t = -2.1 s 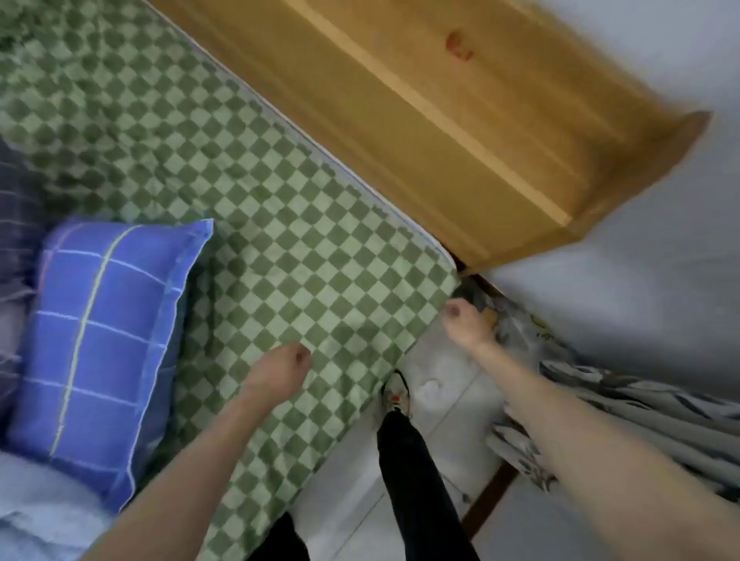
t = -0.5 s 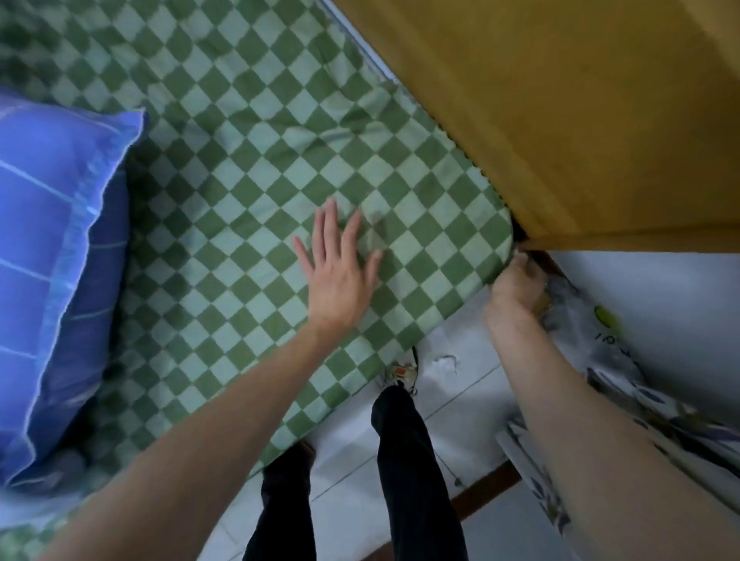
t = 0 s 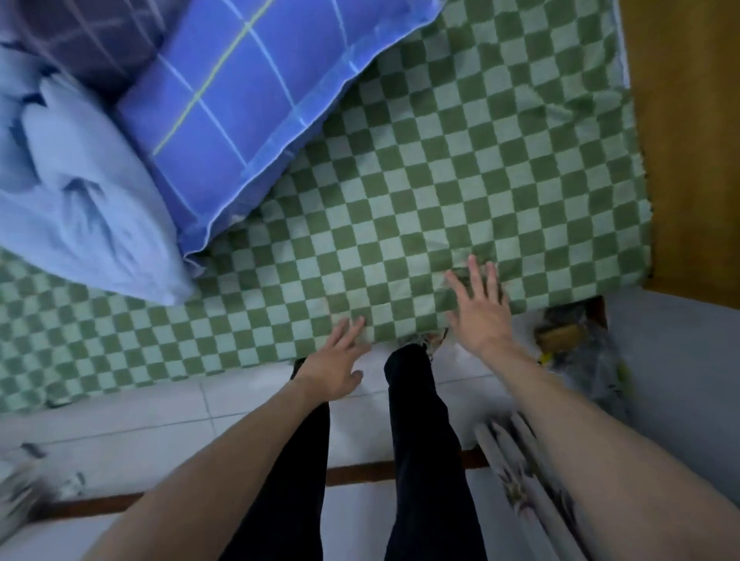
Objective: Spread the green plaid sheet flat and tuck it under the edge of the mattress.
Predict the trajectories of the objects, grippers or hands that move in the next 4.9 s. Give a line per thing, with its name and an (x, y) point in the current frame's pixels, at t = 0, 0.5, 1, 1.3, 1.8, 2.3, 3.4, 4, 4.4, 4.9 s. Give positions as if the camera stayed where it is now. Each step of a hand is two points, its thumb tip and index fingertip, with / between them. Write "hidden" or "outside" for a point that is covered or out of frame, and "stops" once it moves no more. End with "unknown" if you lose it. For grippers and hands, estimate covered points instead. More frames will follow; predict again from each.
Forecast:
green checkered sheet: (382, 220) outside outside outside outside outside outside outside outside outside
left hand: (360, 369)/(369, 339) (112, 358)/(85, 351) outside outside outside outside outside outside outside outside
right hand: (452, 313)/(453, 270) (175, 346)/(159, 315) outside/(5, 290) outside outside outside outside outside outside outside

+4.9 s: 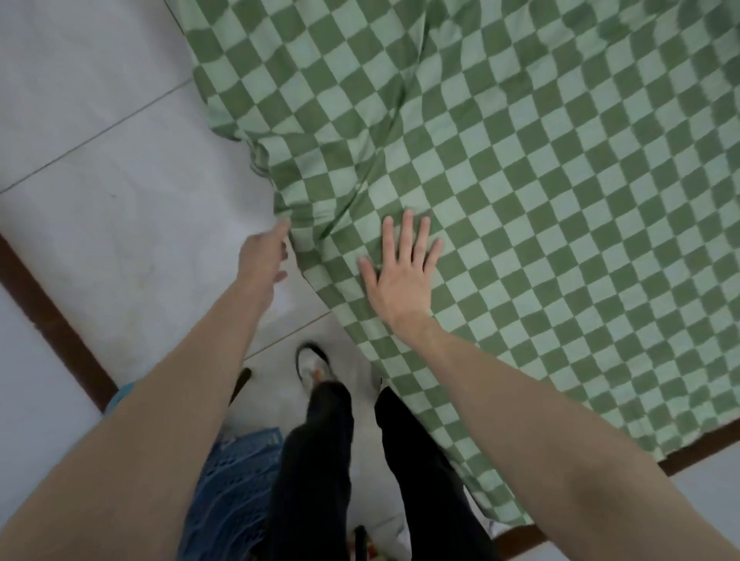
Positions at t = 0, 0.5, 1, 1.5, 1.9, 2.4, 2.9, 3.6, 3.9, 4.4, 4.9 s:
green checkered sheet: (520, 197) (444, 67) outside outside outside outside outside outside outside outside outside
left hand: (288, 216)/(290, 236) (208, 117)/(207, 120) outside outside outside outside outside outside outside outside outside
right hand: (368, 257)/(397, 223) (458, 113)/(501, 117) (321, 65)/(357, 41) (321, 45)/(354, 34) outside outside outside outside outside outside outside

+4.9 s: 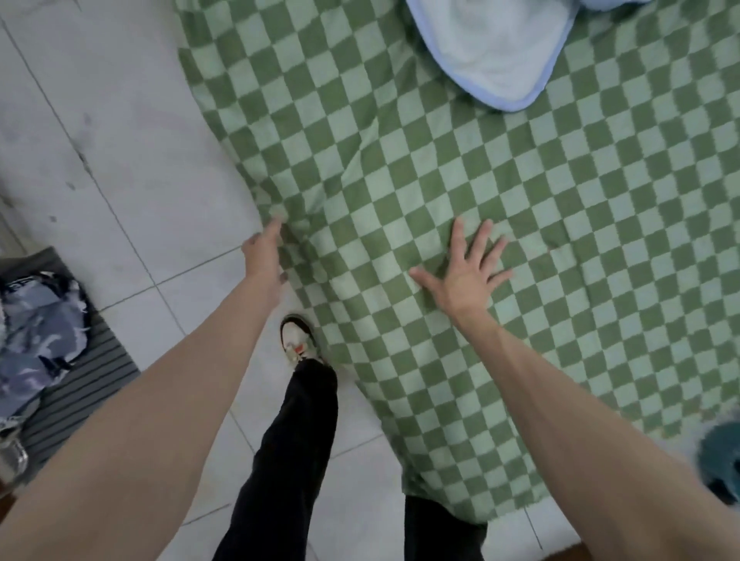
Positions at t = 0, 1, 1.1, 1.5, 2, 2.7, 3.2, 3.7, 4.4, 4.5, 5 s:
green checkered sheet: (520, 231) (466, 106) (429, 79) outside outside outside outside outside outside outside outside
left hand: (283, 215)/(280, 229) outside/(178, 20) outside outside outside outside outside outside outside outside outside
right hand: (407, 271)/(460, 221) (394, 158)/(441, 165) (374, 100)/(432, 93) (357, 37)/(435, 52) outside outside outside outside outside outside outside

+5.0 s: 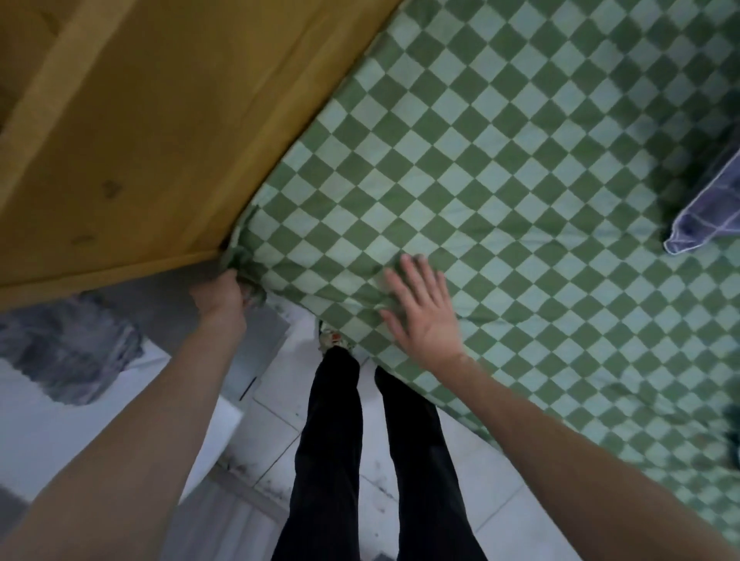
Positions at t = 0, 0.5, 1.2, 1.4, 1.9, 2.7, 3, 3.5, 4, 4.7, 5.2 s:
green checkered sheet: (520, 220) (522, 265) (518, 303) (517, 304) (552, 342) (642, 437) (679, 466) outside outside outside outside
left hand: (236, 271)/(230, 277) (359, 341)/(357, 352) (376, 365)/(371, 362) (392, 371)/(387, 372) (388, 380)/(393, 384) (558, 502)/(569, 485) (566, 511)/(578, 493) outside/(694, 555) outside outside outside
right hand: (385, 308)/(394, 267) (457, 388)/(470, 392) (457, 427)/(455, 427) (459, 425)/(453, 424) (493, 457)/(485, 455) (611, 536)/(591, 523) (645, 559)/outside outside outside outside outside

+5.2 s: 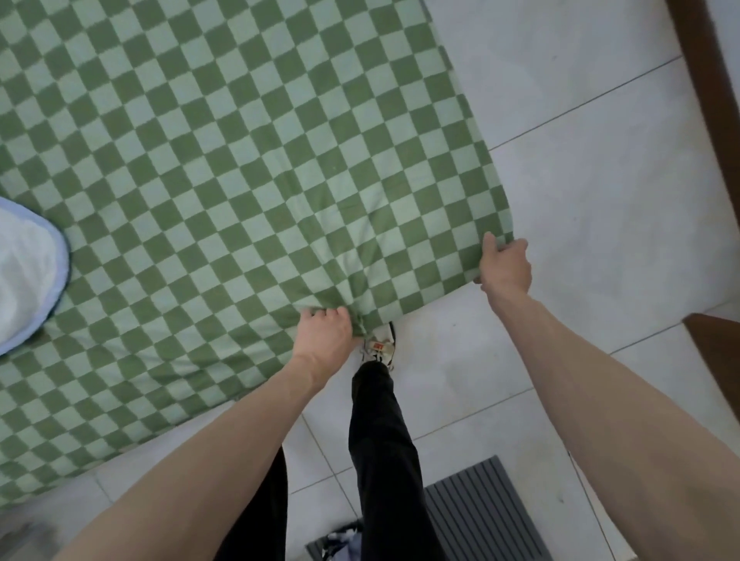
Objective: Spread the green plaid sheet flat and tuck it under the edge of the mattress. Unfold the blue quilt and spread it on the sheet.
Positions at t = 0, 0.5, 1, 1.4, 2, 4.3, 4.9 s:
green checkered sheet: (243, 197) (252, 181) (258, 188) (241, 186) (239, 177) outside outside
light blue quilt: (28, 272) (28, 272) (28, 272) (28, 272) (28, 272) outside outside
left hand: (355, 329)/(337, 324) (402, 314)/(380, 306) (415, 301)/(428, 292) (400, 322)/(404, 278) (343, 286)/(308, 258) unknown
right hand: (492, 235)/(501, 249) (507, 233)/(513, 242) (532, 231)/(535, 241) (531, 201)/(543, 196) (421, 147)/(455, 117) unknown

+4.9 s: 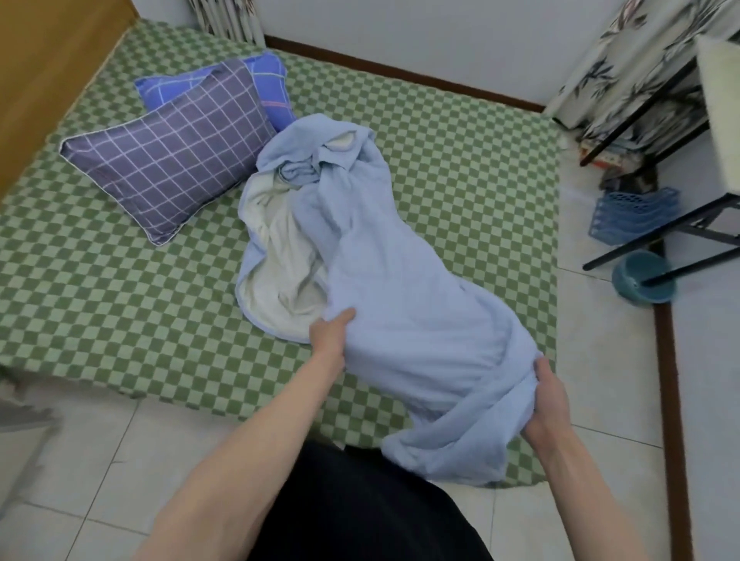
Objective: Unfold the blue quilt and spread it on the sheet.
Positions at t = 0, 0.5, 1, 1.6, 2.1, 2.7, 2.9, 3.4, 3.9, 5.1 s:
light blue quilt: (376, 283) (367, 273) (355, 275) (361, 285) (378, 299) (296, 295) (251, 278) (207, 182) (291, 231) (248, 244)
left hand: (359, 310)/(348, 314) (448, 346)/(432, 315) (459, 448)/(456, 440) (376, 295)/(380, 314) (478, 369)/(497, 356) (243, 321)/(258, 308) (208, 298)/(215, 288) (137, 78)/(100, 33) (266, 332)/(263, 338) (225, 321)/(209, 312)
right hand: (536, 352)/(507, 349) (448, 379)/(454, 344) (433, 358)/(428, 347) (486, 376)/(462, 377) (485, 343)/(504, 308) (318, 345)/(328, 350) (258, 325)/(273, 340) (288, 89)/(286, 94) (343, 263)/(359, 255) (349, 313)/(361, 315)

